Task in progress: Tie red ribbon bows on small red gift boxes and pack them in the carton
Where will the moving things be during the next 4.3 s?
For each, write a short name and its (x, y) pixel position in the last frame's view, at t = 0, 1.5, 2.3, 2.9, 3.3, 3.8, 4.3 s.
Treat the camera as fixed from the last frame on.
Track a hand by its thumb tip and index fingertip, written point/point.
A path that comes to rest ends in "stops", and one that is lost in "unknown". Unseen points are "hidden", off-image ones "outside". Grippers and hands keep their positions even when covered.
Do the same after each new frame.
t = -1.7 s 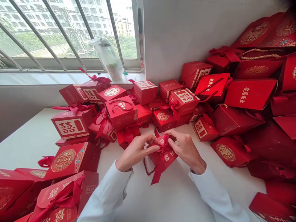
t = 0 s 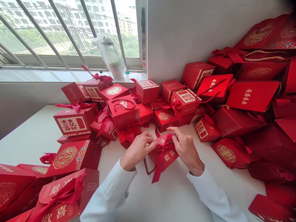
red satin ribbon: (164, 147) (163, 149) (161, 148) (163, 149) (165, 147) (167, 143) (167, 142)
left hand: (159, 140)/(148, 150) (156, 136)/(146, 143) (157, 137)/(152, 145) (157, 138)/(153, 144) (164, 146)/(163, 147) (167, 148)/(166, 149) (165, 149)/(164, 150)
right hand: (174, 136)/(166, 130) (172, 142)/(166, 142) (167, 147)/(159, 147) (171, 166)/(169, 172) (177, 138)/(174, 136) (171, 139)/(166, 141) (174, 138)/(169, 140)

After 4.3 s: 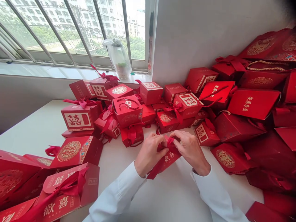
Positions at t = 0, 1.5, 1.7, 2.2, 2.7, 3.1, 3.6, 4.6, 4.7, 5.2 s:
small red gift box with gold characters: (166, 157) (166, 156) (166, 156) (166, 156) (162, 157) (161, 157) (163, 158) (164, 160) (164, 159) (164, 162)
red satin ribbon: (168, 142) (169, 143) (169, 142) (168, 143) (158, 150) (157, 150) (164, 151) (166, 154) stops
left hand: (165, 149)/(165, 150) (163, 150)/(164, 152) (163, 150)/(164, 152) (167, 147)/(165, 145) (158, 143)/(154, 148) (157, 141)/(153, 146) (152, 147)/(149, 151) (170, 183)/(166, 188) (171, 186)/(168, 193) (147, 157)/(143, 154)
right hand: (175, 139)/(170, 141) (176, 136)/(170, 132) (175, 135)/(169, 133) (172, 139)/(169, 133) (168, 148)/(160, 150) (170, 150)/(159, 153) (181, 157)/(177, 158) (180, 160)/(179, 151) (180, 161)/(178, 153) (187, 148)/(184, 143)

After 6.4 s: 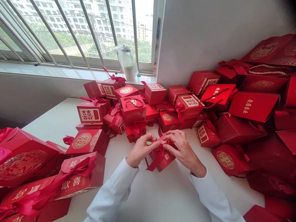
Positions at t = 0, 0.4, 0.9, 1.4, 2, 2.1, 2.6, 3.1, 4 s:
small red gift box with gold characters: (162, 155) (167, 154) (164, 159) stops
red satin ribbon: (162, 145) (169, 147) (165, 154) stops
left hand: (161, 141)/(155, 145) (171, 165)/(163, 136) (161, 163)/(155, 140) (152, 164)/(154, 160) (154, 174)/(163, 171) (154, 175)/(163, 172) (154, 180)/(162, 178) (152, 183)/(161, 181) (152, 184)/(159, 184)
right hand: (165, 144)/(163, 141) (180, 135)/(172, 131) (177, 144)/(172, 140) (172, 152)/(168, 146) (172, 146)/(172, 151) (172, 146)/(173, 151) (171, 145)/(171, 149) (167, 143)/(173, 150) (164, 139)/(172, 147)

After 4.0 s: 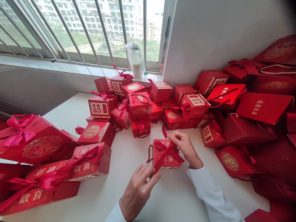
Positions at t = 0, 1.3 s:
red satin ribbon: (167, 150) (173, 150)
left hand: (154, 174)/(161, 176) (171, 175)/(176, 138)
right hand: (168, 134)/(175, 143) (181, 133)/(182, 136)

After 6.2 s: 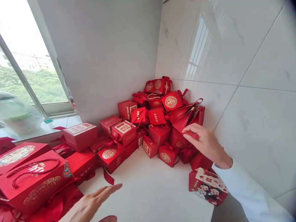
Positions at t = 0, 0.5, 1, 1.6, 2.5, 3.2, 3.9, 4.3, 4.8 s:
small red gift box with cord handle: (139, 117) (139, 117) (132, 111) (118, 196) (113, 182) (109, 184) (115, 188) (116, 193) (119, 189)
red satin ribbon: hidden hidden hidden (121, 184) (111, 179) (104, 180) (116, 181) (117, 185) (117, 181)
right hand: (185, 135)/(182, 134) (149, 119)/(143, 108) (138, 119)/(133, 101) (132, 207)/(112, 173) (120, 180)/(115, 168) (112, 185)/(108, 194) (126, 176)/(121, 182) (129, 201)/(125, 206) (126, 176)/(123, 176)

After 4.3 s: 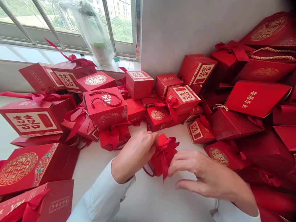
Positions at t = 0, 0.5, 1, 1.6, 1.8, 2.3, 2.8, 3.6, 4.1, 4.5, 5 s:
small red gift box with cord handle: (160, 156) (163, 154) (164, 154) (163, 155) (164, 155) (165, 154) (161, 152) (165, 156) (165, 157) (162, 158) (170, 165)
red satin ribbon: (164, 151) (164, 145) (165, 147) (165, 147) (165, 146) (166, 145) (158, 143) (157, 159) (156, 156) (161, 149) (190, 141)
left hand: (150, 146)/(151, 150) (151, 139)/(158, 139) (150, 146)/(152, 147) (150, 141)/(153, 146) (151, 140)/(154, 146) (153, 140)/(152, 145) (153, 141)/(151, 147) (148, 143)/(147, 151) (153, 138)/(151, 145) (162, 142)/(157, 151) (174, 145)/(181, 140)
right hand: (174, 178)/(170, 180) (170, 144)/(168, 143) (177, 147)/(179, 151) (182, 161)/(184, 165) (183, 165)/(186, 168) (178, 140)/(175, 141) (162, 154)/(159, 164) (145, 198)/(148, 213) outside (171, 158)/(173, 164) (208, 137)/(205, 139)

